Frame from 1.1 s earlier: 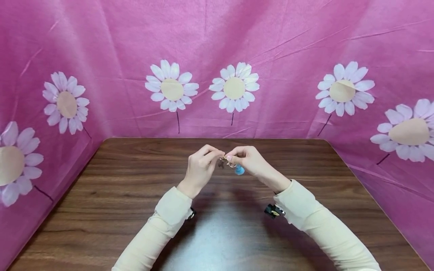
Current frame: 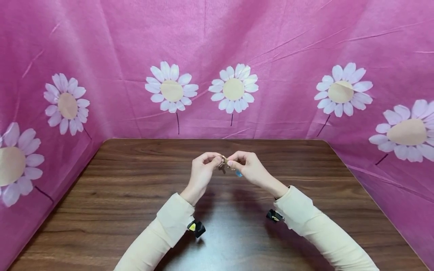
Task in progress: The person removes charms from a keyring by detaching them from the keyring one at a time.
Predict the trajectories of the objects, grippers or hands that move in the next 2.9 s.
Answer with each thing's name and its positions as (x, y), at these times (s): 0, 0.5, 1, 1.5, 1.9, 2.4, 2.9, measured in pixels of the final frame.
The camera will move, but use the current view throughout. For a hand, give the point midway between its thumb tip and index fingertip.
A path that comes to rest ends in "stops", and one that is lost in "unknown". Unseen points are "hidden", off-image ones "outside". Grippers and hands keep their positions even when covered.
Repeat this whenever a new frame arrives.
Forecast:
small metal key charm on a ring: (222, 165) (224, 166) (222, 163) (222, 159) (225, 161) (212, 154) (210, 165)
left hand: (226, 158) (231, 160) (226, 154) (224, 152) (227, 153) (216, 148) (214, 160)
right hand: (232, 164) (234, 163) (231, 161) (230, 160) (233, 163) (239, 164) (249, 162)

